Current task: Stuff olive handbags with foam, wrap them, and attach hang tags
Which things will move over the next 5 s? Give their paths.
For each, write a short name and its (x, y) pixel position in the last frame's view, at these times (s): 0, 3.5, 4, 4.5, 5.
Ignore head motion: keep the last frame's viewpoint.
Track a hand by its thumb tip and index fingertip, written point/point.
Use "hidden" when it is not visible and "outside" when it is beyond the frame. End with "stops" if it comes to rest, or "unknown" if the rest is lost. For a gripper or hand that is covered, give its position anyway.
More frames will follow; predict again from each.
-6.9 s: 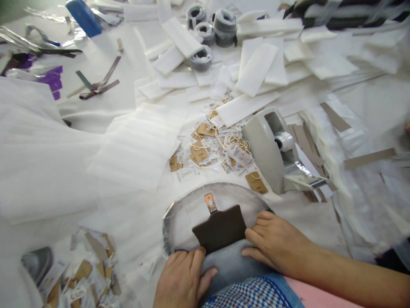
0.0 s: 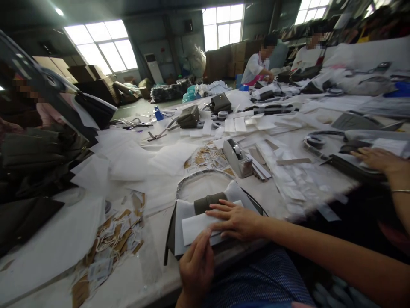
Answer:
white foam sheet: (234, 195) hidden (238, 196) (241, 197) (242, 199)
white foam roll: hidden hidden (265, 221) (245, 277) hidden

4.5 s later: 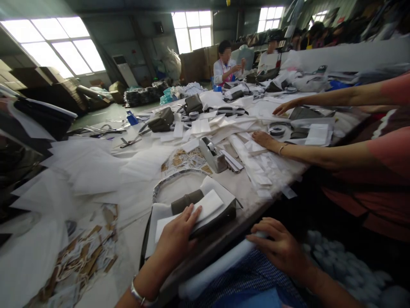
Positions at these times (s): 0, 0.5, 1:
left hand: (192, 237)/(199, 208) (191, 241)/(199, 208) (182, 242)/(200, 209)
right hand: (257, 241)/(246, 237) (227, 226)/(217, 224) (241, 216)/(238, 207)

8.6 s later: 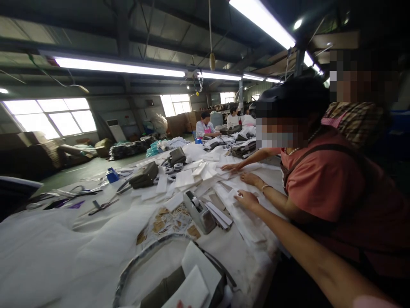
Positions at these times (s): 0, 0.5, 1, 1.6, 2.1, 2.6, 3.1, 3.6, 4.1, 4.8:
olive handbag: hidden hidden outside (127, 307) outside (146, 305) (159, 299) outside outside outside
white foam sheet: hidden hidden (180, 262) outside (112, 306) (120, 302) (150, 274) (195, 263) (201, 261) (192, 265)
white foam roll: hidden hidden (198, 307) outside outside outside (170, 304) (219, 295) (228, 292) hidden
thin translucent wrapping strip: (247, 214) (236, 197) (217, 207) (177, 246) (198, 287) outside stops
right hand: (234, 196)/(236, 194) (221, 182)/(221, 182) (218, 217)/(213, 189) (176, 246)/(173, 226) outside/(207, 279) outside/(229, 298) outside/(186, 279) (227, 290)/(221, 275) (232, 295)/(225, 280) (204, 305)/(190, 291)

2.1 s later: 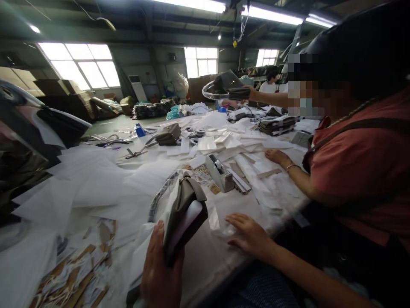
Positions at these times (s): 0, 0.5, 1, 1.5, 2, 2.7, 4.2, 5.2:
olive handbag: (179, 222) (184, 220) (192, 220) (192, 243) (198, 243) (193, 248) (197, 242) (193, 245)
white foam sheet: (161, 214) (166, 213) (185, 203) (218, 207) (223, 207) (215, 208) (216, 206) (220, 212)
folded white foam pad: (142, 252) (146, 251) (162, 239) (190, 240) (196, 240) (191, 245) (192, 241) (193, 242)
white foam roll: (186, 224) (187, 225) (200, 225) (236, 231) (245, 232) hidden hidden hidden
thin translucent wrapping strip: (219, 222) (241, 269) (241, 269) (241, 269) (241, 269) (241, 269) hidden (206, 204)
left hand: (178, 242)/(160, 226) (179, 242)/(161, 227) (188, 244)/(177, 228) (204, 251)/(211, 232) (213, 254)/(218, 234) (206, 255)/(214, 236) (206, 254)/(214, 237) (213, 257)/(214, 235)
right hand: (229, 238)/(225, 220) (247, 248)/(242, 236) (208, 240)/(207, 216) (242, 230)/(236, 221) (248, 234)/(240, 224) (223, 234)/(213, 223) (223, 236)/(214, 225) (197, 195)/(203, 196)

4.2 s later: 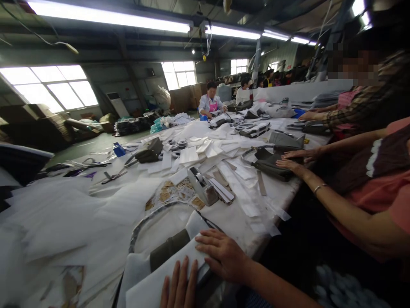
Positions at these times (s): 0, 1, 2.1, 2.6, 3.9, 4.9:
white foam sheet: (197, 226) (200, 233) (194, 228) (197, 226) (196, 235) (203, 228)
thin translucent wrapping strip: hidden (189, 223) (210, 268) (212, 271) (211, 253) (209, 261)
left hand: (188, 287)/(196, 264) (195, 291)/(195, 263) (193, 287)/(195, 261) (196, 283)/(202, 257) (209, 289)/(212, 268) (208, 291)/(212, 267)
right hand: (205, 261)/(195, 249) (180, 215)/(187, 214) (216, 265)/(205, 266) (219, 266)/(208, 268) (187, 233)/(188, 233) (224, 274)/(214, 274)

